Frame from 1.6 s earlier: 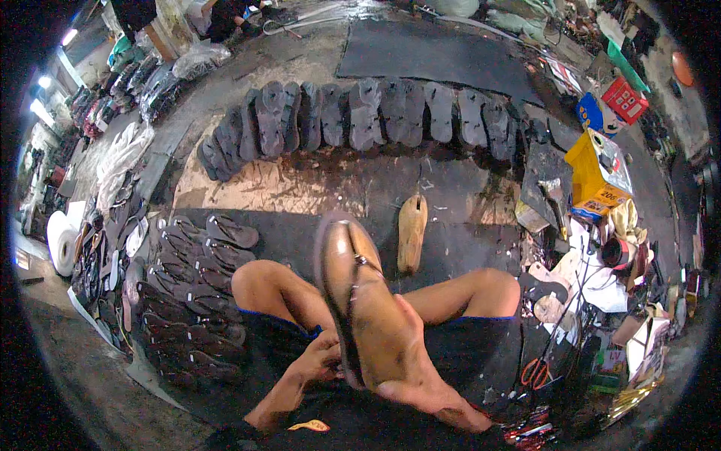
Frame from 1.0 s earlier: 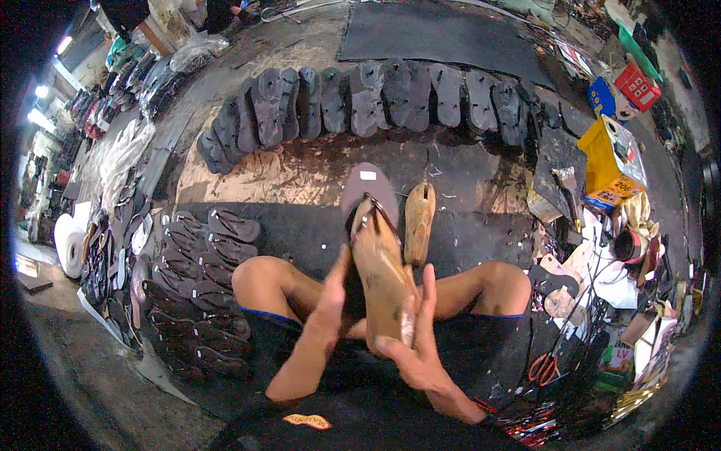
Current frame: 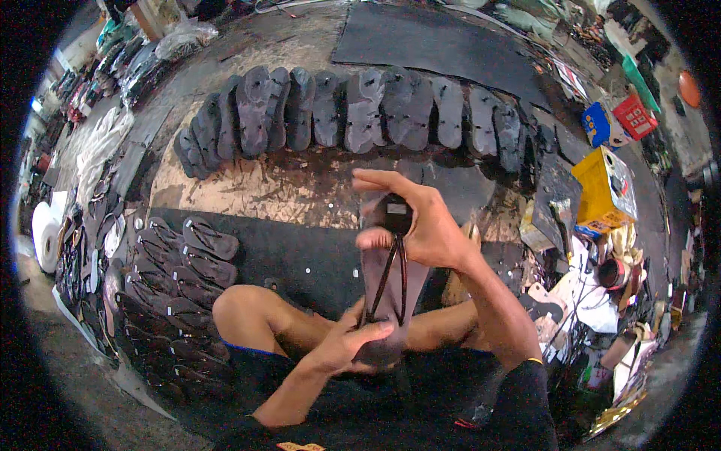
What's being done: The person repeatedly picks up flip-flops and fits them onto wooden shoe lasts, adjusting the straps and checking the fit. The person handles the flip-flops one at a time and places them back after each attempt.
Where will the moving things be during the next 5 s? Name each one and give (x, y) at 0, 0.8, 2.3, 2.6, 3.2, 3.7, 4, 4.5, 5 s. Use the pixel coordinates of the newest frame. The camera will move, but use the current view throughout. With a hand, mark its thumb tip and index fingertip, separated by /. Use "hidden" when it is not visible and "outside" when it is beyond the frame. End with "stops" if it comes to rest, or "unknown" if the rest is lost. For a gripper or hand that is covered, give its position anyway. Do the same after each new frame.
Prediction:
wooden shoe last: (462, 271) (462, 271) (462, 271) (462, 271) (462, 271) (464, 244) (448, 247) (361, 340) (353, 313)
brown flip-flop: (392, 280) (293, 245) hidden hidden hidden hidden hidden hidden hidden
brown flip-flop: (481, 122) (481, 122) (371, 324) (387, 351) (386, 350) (328, 289) (317, 285) (300, 260) (313, 265)
left hand: (384, 326)/(388, 308) (288, 308)/(290, 288) (371, 372)/(354, 316) (396, 385)/(413, 376) (385, 363)/(396, 352) (302, 271)/(334, 222) (253, 259)/(266, 210) (265, 266)/(254, 227) (314, 270)/(310, 238)
right hand: (367, 256)/(362, 175) (528, 139)/(531, 133) (402, 338)/(414, 305) (419, 376)/(424, 358) (402, 372)/(403, 335) (438, 269)/(471, 237) (449, 268)/(459, 245) (393, 376)/(406, 341) (370, 354)/(386, 321)

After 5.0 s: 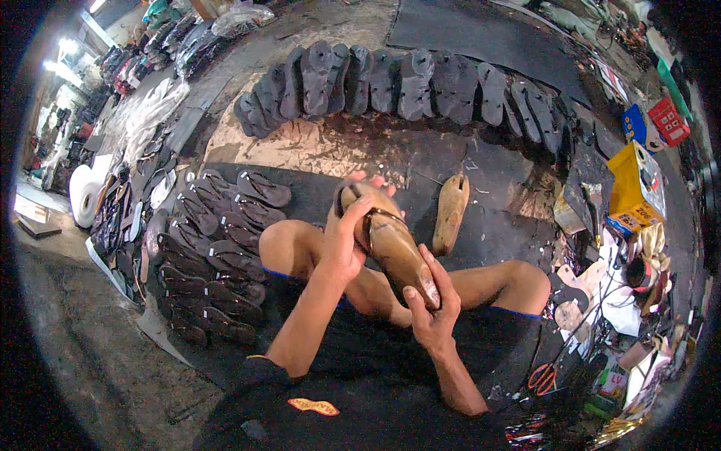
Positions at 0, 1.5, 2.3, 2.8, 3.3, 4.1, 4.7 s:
wooden shoe last: (394, 248) (430, 289) (416, 245) (492, 217) (489, 225) stops
brown flip-flop: (358, 220) (412, 270) (413, 232) (395, 224) (352, 208) hidden hidden
brown flip-flop: (416, 85) (416, 85) (416, 85) (416, 85) (424, 102) (443, 144) (453, 293)
left hand: (365, 199)/(363, 177) (388, 301)/(394, 290) (389, 235)/(421, 243) (360, 235)/(414, 234) (325, 261)/(325, 243) (276, 230)/(261, 208) (422, 299)/(444, 285)
right hand: (405, 292)/(423, 259) (413, 353)/(418, 302) (397, 308)/(463, 249) (481, 226)/(509, 191) (378, 172)/(377, 111) (495, 191)/(499, 178) (436, 306)/(452, 269)

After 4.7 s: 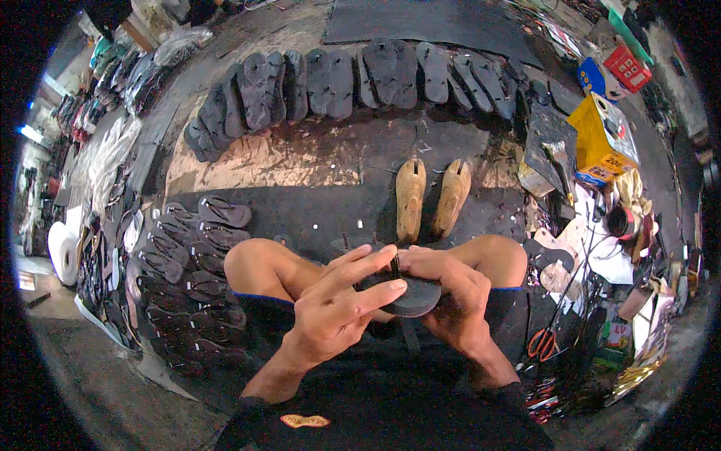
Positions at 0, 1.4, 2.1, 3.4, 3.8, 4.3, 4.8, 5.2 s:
wooden shoe last: (452, 197) (387, 288) (358, 288) (338, 335) (381, 370) (394, 281) (347, 291) (367, 250)
brown flip-flop: (400, 293) (275, 224) (303, 257) (352, 310) (400, 340) (369, 264) (327, 264) (353, 220)
left hand: (380, 299)/(396, 283) (240, 199)/(233, 176) (231, 233)/(294, 189) (297, 330)/(350, 317) (344, 362)/(372, 330) (354, 294)/(364, 285) (369, 292)/(401, 295) (327, 242)/(375, 240)
right hand: (400, 302)/(405, 263) (419, 303)/(409, 289) (382, 345)/(401, 308) (383, 334)/(378, 355) (373, 350)/(361, 347) (379, 354)/(410, 274) (359, 365)/(390, 272) (363, 321)/(414, 246)

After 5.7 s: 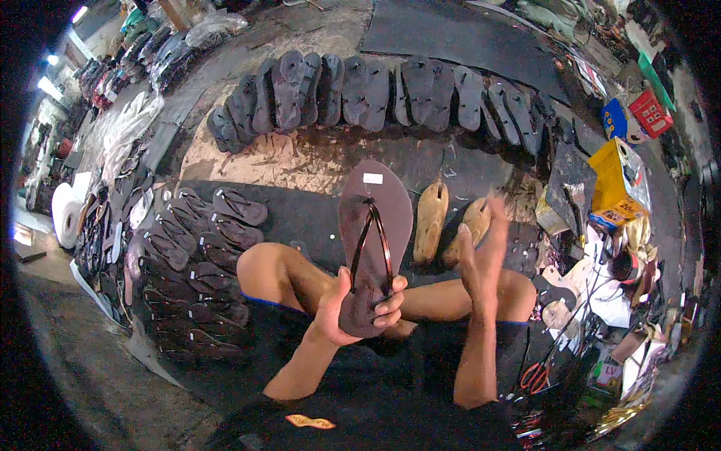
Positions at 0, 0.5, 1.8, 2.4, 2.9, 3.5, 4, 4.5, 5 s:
wooden shoe last: (430, 222) (430, 222) (430, 222) (430, 222) (437, 222) (375, 305) (365, 292) (368, 271) (359, 320)
brown flip-flop: (373, 247) (213, 206) (223, 218) stops
brown flip-flop: (470, 98) hidden (388, 319) (397, 326) (343, 252) (297, 235) (331, 249) (342, 259) (376, 299)
left hand: (337, 265)/(395, 257) (243, 251)/(221, 236) (378, 332)/(387, 307) (389, 358)/(388, 333) (326, 238)/(323, 204) (290, 201)/(276, 166) (339, 235)/(328, 178) (354, 236)/(345, 186) (339, 306)/(373, 304)
right hand: (463, 231)/(492, 196) (444, 134)/(448, 105) (415, 322)/(418, 286) (417, 343)/(416, 320) (423, 235)/(451, 213) (405, 353)/(407, 306) (381, 348)/(399, 299) (381, 323)/(400, 279) (409, 323)/(392, 328)

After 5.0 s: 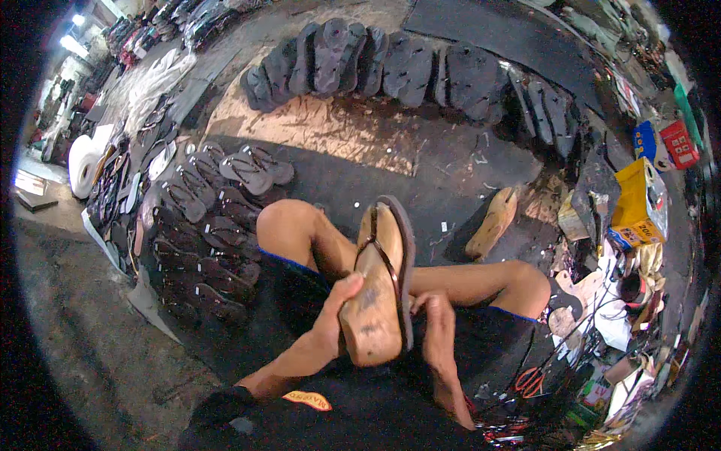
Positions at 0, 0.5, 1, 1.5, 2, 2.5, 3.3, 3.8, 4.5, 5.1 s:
wooden shoe last: (374, 291) (392, 332) (435, 286) (429, 302) (443, 300) (439, 291) (454, 267) (412, 239) (463, 204) (463, 204)
brown flip-flop: (397, 271) (426, 312) (427, 263) (408, 278) (419, 279) (417, 267) (441, 249) (422, 192) (397, 250) (390, 244)
left hand: (357, 273)/(391, 276) (365, 350)/(396, 316) (409, 290)/(410, 265) (381, 323)/(380, 314) (394, 320)/(391, 311) (389, 313)/(389, 304) (402, 294)/(415, 284) (357, 236)/(367, 219) (365, 288)/(363, 233) (346, 287)/(341, 220)
right hand: (422, 302)/(405, 304) (397, 346)/(385, 354) (385, 350)/(456, 284) (418, 365)/(418, 309) (440, 365)/(424, 311) (424, 360)/(422, 302) (417, 335)/(482, 268) (376, 305)/(448, 256) (430, 248)/(457, 201) (460, 254)/(462, 220)

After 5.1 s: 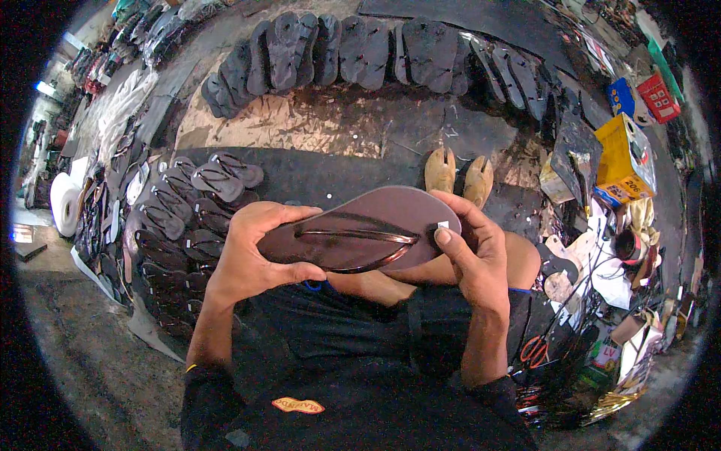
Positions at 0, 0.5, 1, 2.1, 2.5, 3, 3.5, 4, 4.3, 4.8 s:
wooden shoe last: (478, 183) (478, 183) (478, 183) (478, 183) (478, 183) (478, 183) (476, 182) (391, 263) (365, 248) (358, 259)
brown flip-flop: (360, 231) (324, 200) (161, 265) (207, 210) stops
brown flip-flop: hidden hidden hidden (397, 192) (404, 244) (440, 262) (323, 186) (269, 184) (324, 202) (360, 238)
left hand: (320, 281)/(307, 215) (266, 221)/(268, 195) (177, 287)/(172, 281) (253, 244)/(239, 213) (381, 265)/(378, 231) (413, 266)/(420, 247) (283, 156)/(310, 117) (244, 174)/(212, 145) (300, 181)/(303, 149) (352, 259)/(372, 255)
right hand: (433, 232)/(432, 196) (378, 181)/(372, 161) (445, 82)/(438, 60) (430, 220)/(427, 198) (403, 247)/(411, 213) (435, 267)/(430, 234) (462, 199)/(481, 172) (417, 290)/(412, 267) (386, 302)/(403, 256) (389, 307)/(393, 271)

